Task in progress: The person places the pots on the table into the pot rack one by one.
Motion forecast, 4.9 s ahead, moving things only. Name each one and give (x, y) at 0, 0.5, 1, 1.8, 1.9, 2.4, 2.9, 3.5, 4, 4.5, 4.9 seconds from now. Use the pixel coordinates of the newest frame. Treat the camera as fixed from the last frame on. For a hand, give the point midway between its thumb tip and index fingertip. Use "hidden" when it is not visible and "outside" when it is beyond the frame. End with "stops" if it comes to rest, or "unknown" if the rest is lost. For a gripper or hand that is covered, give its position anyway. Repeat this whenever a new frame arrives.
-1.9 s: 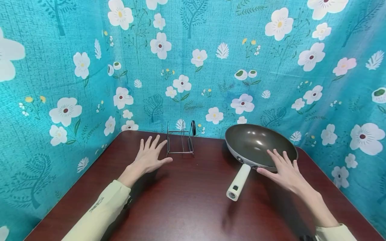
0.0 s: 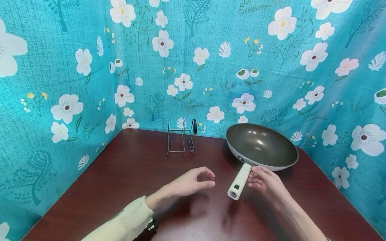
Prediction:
white frying pan with dark interior: (261, 147) (261, 147) (261, 147) (261, 148) (261, 146) (270, 128) (271, 115) (264, 100) (251, 91) (237, 90) (224, 91)
left hand: (218, 182) (227, 186) (231, 187) (234, 186) (235, 186) (237, 185) (235, 182) (233, 182) (229, 181) (226, 182) (223, 183)
right hand: (254, 170) (248, 166) (244, 162) (242, 162) (242, 162) (245, 155) (244, 149) (238, 145) (231, 143) (223, 143) (216, 142)

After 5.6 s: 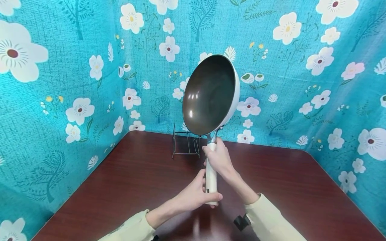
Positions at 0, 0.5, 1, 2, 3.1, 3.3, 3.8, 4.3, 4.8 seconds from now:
white frying pan with dark interior: (211, 97) (203, 99) (196, 100) (193, 103) (180, 118) (179, 118) (179, 119) (174, 120) (173, 120)
left hand: (221, 183) (216, 180) (212, 181) (209, 185) (208, 191) (206, 190) (198, 192) (188, 190) (186, 190)
right hand: (210, 144) (204, 144) (199, 144) (197, 147) (190, 155) (189, 154) (188, 157) (197, 166) (202, 168)

